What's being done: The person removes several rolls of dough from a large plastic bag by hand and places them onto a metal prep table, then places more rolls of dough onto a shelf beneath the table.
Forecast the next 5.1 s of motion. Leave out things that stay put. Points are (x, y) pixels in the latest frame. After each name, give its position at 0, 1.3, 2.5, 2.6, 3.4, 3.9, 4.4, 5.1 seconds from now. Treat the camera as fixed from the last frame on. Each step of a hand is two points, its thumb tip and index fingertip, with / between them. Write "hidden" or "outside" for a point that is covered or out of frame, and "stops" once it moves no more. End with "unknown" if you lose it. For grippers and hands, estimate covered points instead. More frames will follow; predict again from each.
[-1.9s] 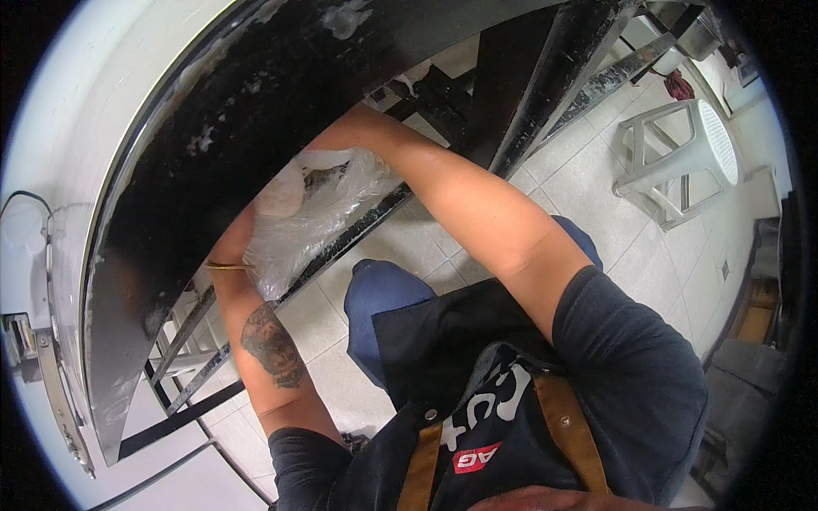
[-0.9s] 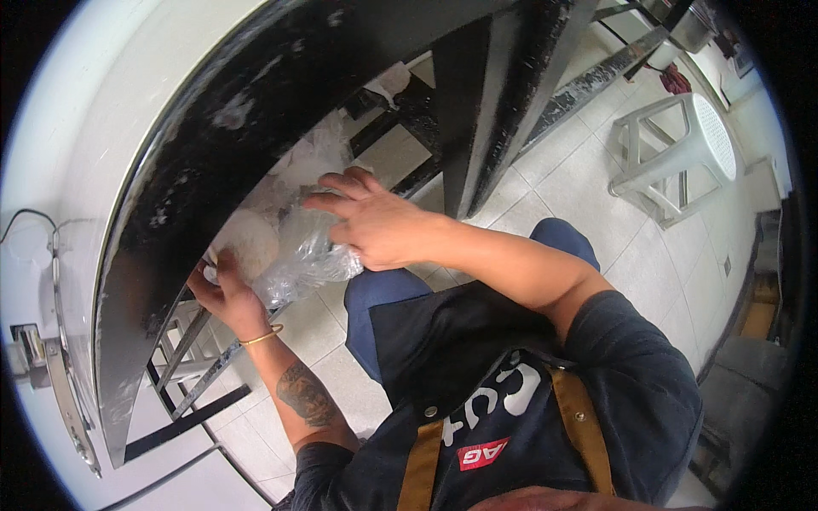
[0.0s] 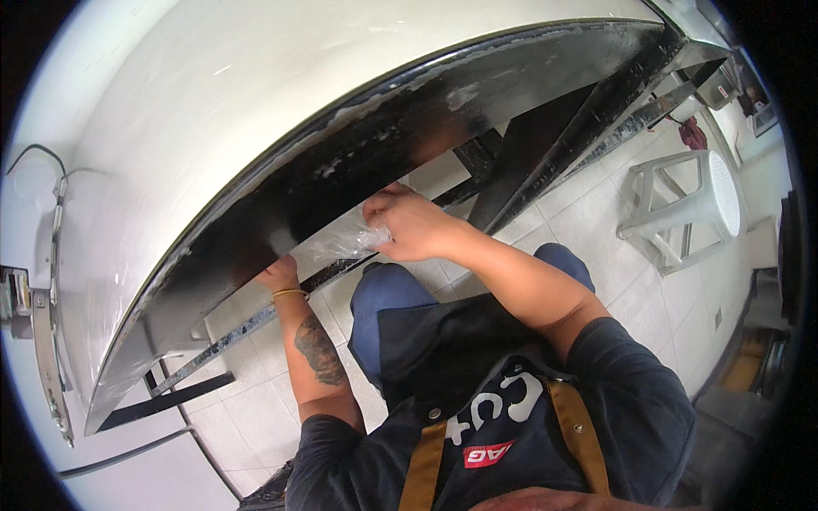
large clear plastic bag of dough rolls: (335, 239) (327, 230) (334, 204) (330, 209) (324, 204) (328, 201) (329, 192) (330, 209)
left hand: (267, 232)/(227, 233) (292, 218)/(303, 206) (291, 229)/(277, 215) (275, 231)/(263, 217) (282, 212)/(268, 185) (283, 239)/(255, 221) (257, 214)/(247, 207) (318, 245)/(309, 214)
right hand: (382, 244)/(371, 235) (382, 275)/(366, 265) (330, 212)/(301, 198) (328, 213)/(299, 199) (341, 224)/(303, 197) (323, 230)/(292, 216) (316, 219)/(289, 212) (371, 239)/(357, 216)

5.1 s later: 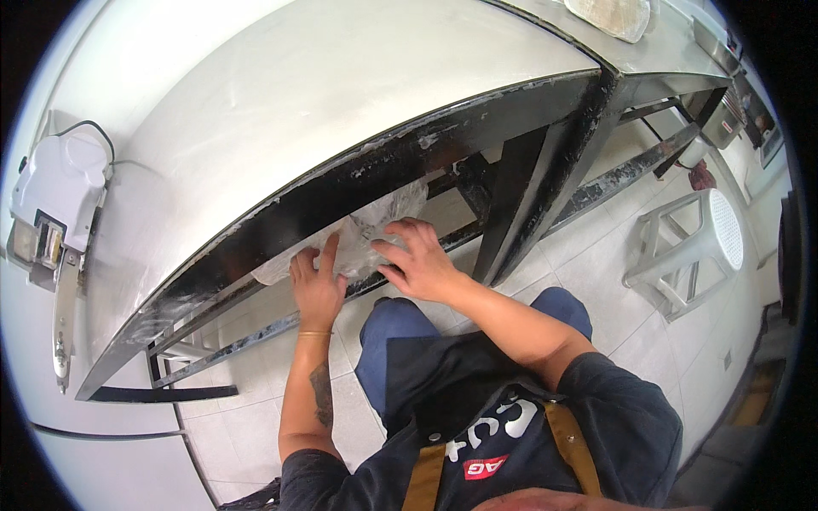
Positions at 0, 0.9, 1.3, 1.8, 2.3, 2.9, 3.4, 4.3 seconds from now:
tan wrapped dough roll: (610, 15) (610, 15) (610, 15) (610, 15) (610, 15) (614, 14) (620, 23) outside
left hand: (337, 270)/(333, 241) (358, 281)/(352, 259) (369, 301)/(342, 282) (428, 400)/(400, 358) (648, 53)/outside (657, 60)/outside (653, 69)/(568, 10) outside
right hand: (385, 269)/(374, 246) (393, 267)/(396, 232) (404, 334)/(401, 291) (640, 264)/(639, 236) (652, 9)/(648, 8) outside outside (647, 47)/outside

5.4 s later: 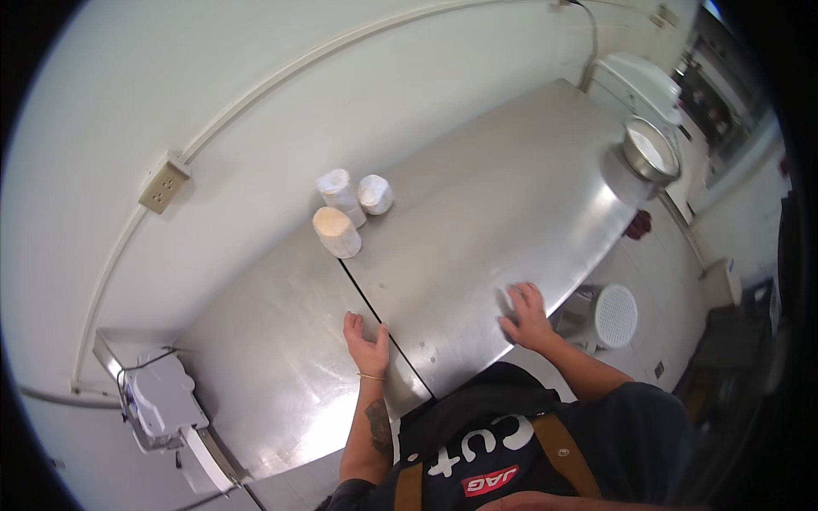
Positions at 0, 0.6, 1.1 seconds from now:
left hand: (378, 323)/(343, 311) (422, 329)/(410, 317) (496, 410)/(486, 404)
right hand: (502, 318)/(509, 288) (546, 458)/(555, 457) (617, 429)/(620, 427)

